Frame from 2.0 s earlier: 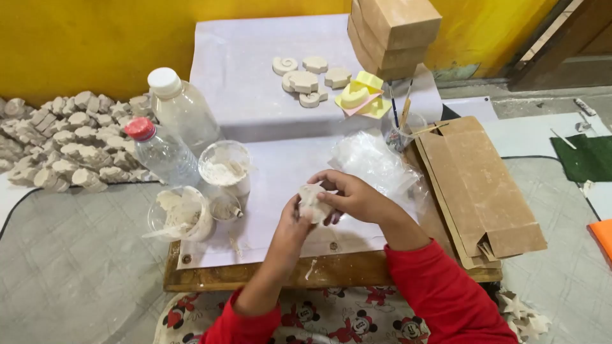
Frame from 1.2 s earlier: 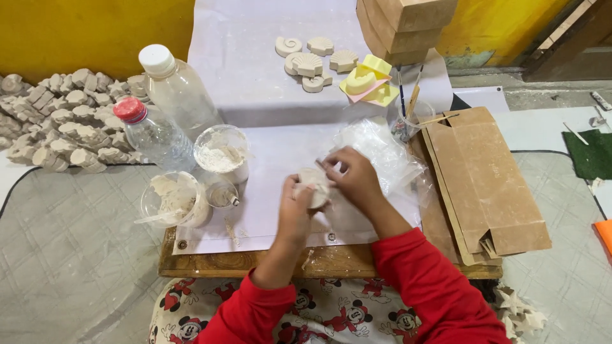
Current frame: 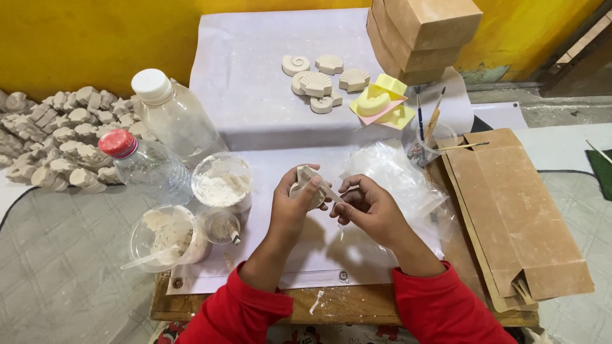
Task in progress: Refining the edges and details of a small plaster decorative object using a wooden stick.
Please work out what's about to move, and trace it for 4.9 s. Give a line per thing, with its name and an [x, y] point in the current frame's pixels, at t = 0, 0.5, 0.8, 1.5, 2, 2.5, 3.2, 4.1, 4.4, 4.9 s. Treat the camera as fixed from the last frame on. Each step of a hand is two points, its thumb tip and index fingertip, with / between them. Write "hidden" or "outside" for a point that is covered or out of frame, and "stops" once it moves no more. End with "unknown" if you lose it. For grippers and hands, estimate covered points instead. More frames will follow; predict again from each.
small spiral shell plaster piece: [307, 187] [313, 194] [308, 192] [303, 189] [306, 190] [308, 190] [309, 190] [316, 196] [313, 193] [299, 184]
flat wooden stick: [329, 192] [352, 186] [348, 188] [386, 172] [382, 175] [387, 179] [364, 184] [364, 184] [363, 183] [352, 199]
left hand: [317, 178]/[317, 168] [321, 186]/[325, 175] [319, 187]/[318, 172] [303, 180]/[310, 167] [307, 183]/[312, 168] [310, 185]/[315, 169] [311, 185]/[316, 169] [317, 190]/[328, 179] [308, 186]/[323, 175] [293, 179]/[303, 164]
right hand: [336, 207]/[339, 194] [368, 177]/[358, 181] [362, 182]/[354, 184] [385, 178]/[378, 168] [377, 181]/[373, 172] [397, 174]/[378, 191] [368, 186]/[355, 180] [364, 184]/[362, 176] [367, 181]/[391, 151] [345, 192]/[346, 207]

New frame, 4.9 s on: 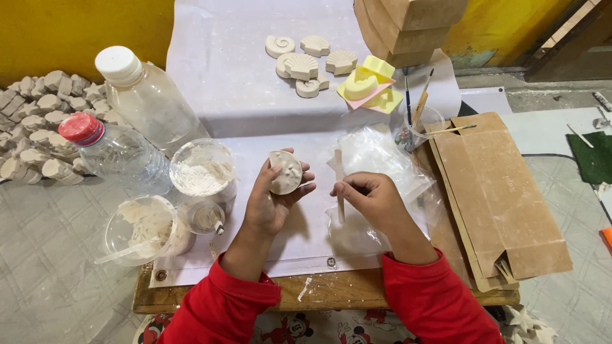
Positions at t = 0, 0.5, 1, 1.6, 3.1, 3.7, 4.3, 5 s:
small spiral shell plaster piece: [285, 172] [296, 174] [298, 179] [310, 188] [312, 197] [312, 198] [309, 197] [304, 190]
flat wooden stick: [339, 186] [323, 205] [328, 185] [325, 182] [330, 183] [329, 188] [327, 196] [323, 194]
left hand: [278, 167]/[290, 152] [313, 178]/[303, 156] [283, 170]/[303, 158] [296, 177]/[317, 170] [303, 184]/[321, 181] [307, 181]/[325, 178] [305, 181]/[324, 178] [296, 178]/[317, 172]
right hand: [333, 179]/[333, 195] [318, 203]/[324, 217] [333, 179]/[330, 193] [329, 175]/[331, 195] [337, 178]/[341, 196] [335, 182]/[339, 198] [339, 191]/[342, 204] [330, 188]/[337, 205]

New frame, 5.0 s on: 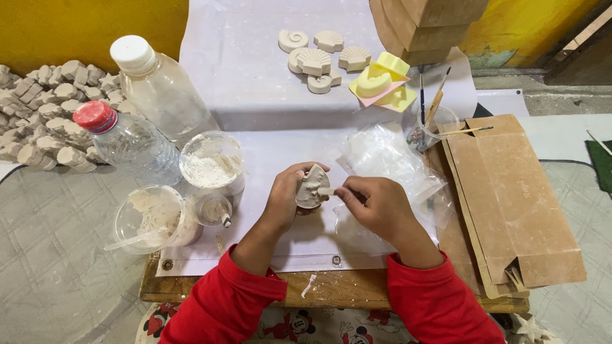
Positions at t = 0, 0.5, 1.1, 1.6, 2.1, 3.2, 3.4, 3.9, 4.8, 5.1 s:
small spiral shell plaster piece: [313, 187] [318, 181] [322, 178] [322, 179] [322, 179] [322, 181] [322, 181] [322, 181] [317, 178] [318, 184]
flat wooden stick: [332, 191] [330, 182] [324, 189] [327, 186] [329, 181] [326, 191] [325, 192] [325, 191] [337, 183] [349, 169]
left hand: [305, 175]/[327, 169] [305, 175]/[326, 159] [309, 176]/[327, 151] [311, 177]/[329, 154] [311, 177]/[327, 154] [312, 178]/[329, 156] [310, 178]/[328, 156] [311, 178]/[328, 156] [306, 174]/[323, 153] [312, 185]/[326, 159]
right hand: [339, 185]/[345, 203] [334, 179]/[341, 199] [326, 184]/[334, 203] [331, 182]/[340, 202] [334, 178]/[341, 198] [327, 186]/[341, 204] [328, 187]/[341, 205] [329, 187]/[340, 203] [343, 178]/[350, 200] [358, 167]/[357, 191]

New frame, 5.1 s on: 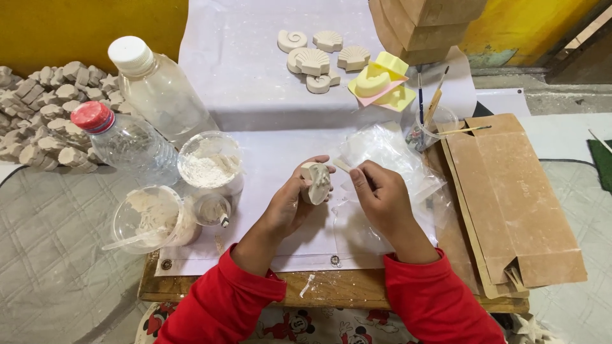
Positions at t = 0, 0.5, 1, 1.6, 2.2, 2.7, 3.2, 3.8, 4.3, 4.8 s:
small spiral shell plaster piece: [317, 183] [326, 205] [353, 173] [335, 181] [336, 180] [335, 184] [335, 187] [342, 187] [314, 179] [312, 184]
flat wooden stick: [347, 167] [345, 187] [388, 157] [360, 165] [366, 163] [357, 169] [354, 173] [371, 160] [327, 184] [319, 192]
left hand: [311, 184]/[325, 158] [320, 211]/[328, 176] [309, 168]/[316, 186] [333, 182]/[324, 181] [315, 171]/[315, 159] [322, 174]/[322, 184] [333, 179]/[339, 169] [316, 174]/[331, 178] [302, 168]/[326, 164] [302, 172]/[324, 171]
right hand: [356, 165]/[355, 190] [328, 196]/[320, 185] [363, 161]/[357, 153] [333, 173]/[331, 164] [339, 167]/[336, 161] [338, 175]/[336, 167] [329, 180]/[327, 174] [345, 174]/[341, 167] [332, 181]/[330, 199] [322, 189]/[333, 210]

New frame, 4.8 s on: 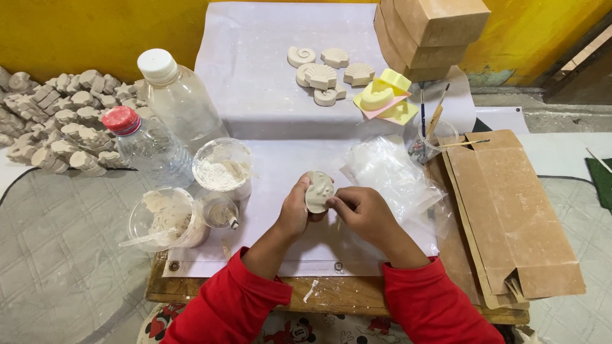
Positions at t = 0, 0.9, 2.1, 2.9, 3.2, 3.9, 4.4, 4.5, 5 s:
small spiral shell plaster piece: [318, 192] [320, 194] [322, 195] [321, 195] [322, 196] [319, 192] [337, 197] [345, 189] [357, 180]
flat wooden stick: [326, 199] [327, 205] [327, 205] [329, 206] [330, 201] [339, 189] [360, 167] [373, 166] [388, 162]
left hand: [309, 180]/[330, 180] [311, 183]/[331, 180] [314, 184]/[330, 186] [314, 184]/[332, 185] [313, 185]/[332, 186] [310, 180]/[331, 181] [328, 185]/[340, 185] [335, 192]/[342, 183] [335, 192]/[329, 200]
right hand: [328, 195]/[339, 217] [327, 203]/[344, 223] [328, 203]/[346, 224] [330, 201]/[346, 222] [334, 195]/[348, 217] [345, 187]/[353, 208] [344, 188]/[335, 181] [355, 181]/[347, 174] [369, 172]/[358, 171]

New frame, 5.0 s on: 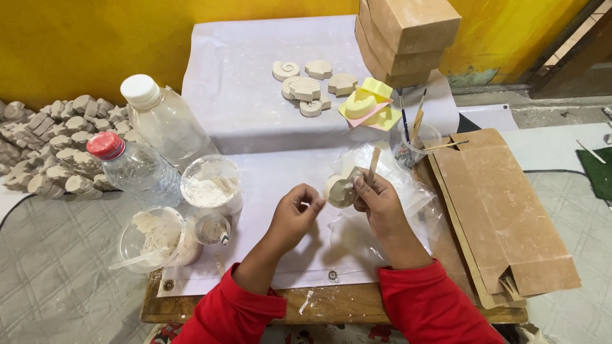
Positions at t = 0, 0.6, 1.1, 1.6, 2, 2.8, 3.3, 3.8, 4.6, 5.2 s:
small spiral shell plaster piece: [344, 187] [312, 195] [305, 199] stops
flat wooden stick: [373, 167] [333, 183] [312, 205] [313, 205] [318, 212] [313, 208] [315, 209] [313, 209] [318, 204] [313, 209]
left hand: [323, 200]/[318, 208] [298, 183]/[323, 188] [294, 189]/[315, 189] [294, 191]/[312, 192] [291, 189]/[306, 192] [293, 191]/[314, 194] [292, 189]/[311, 198] [291, 190]/[311, 198] [292, 190]/[313, 197] [290, 190]/[308, 197]
right hand: [356, 179]/[345, 178] [346, 185]/[334, 203] [320, 202]/[330, 223] [319, 201]/[334, 223] [319, 209]/[334, 228] [320, 205]/[334, 224] [321, 205]/[333, 224] [319, 204]/[333, 223] [323, 205]/[323, 213] [319, 208]/[318, 217]

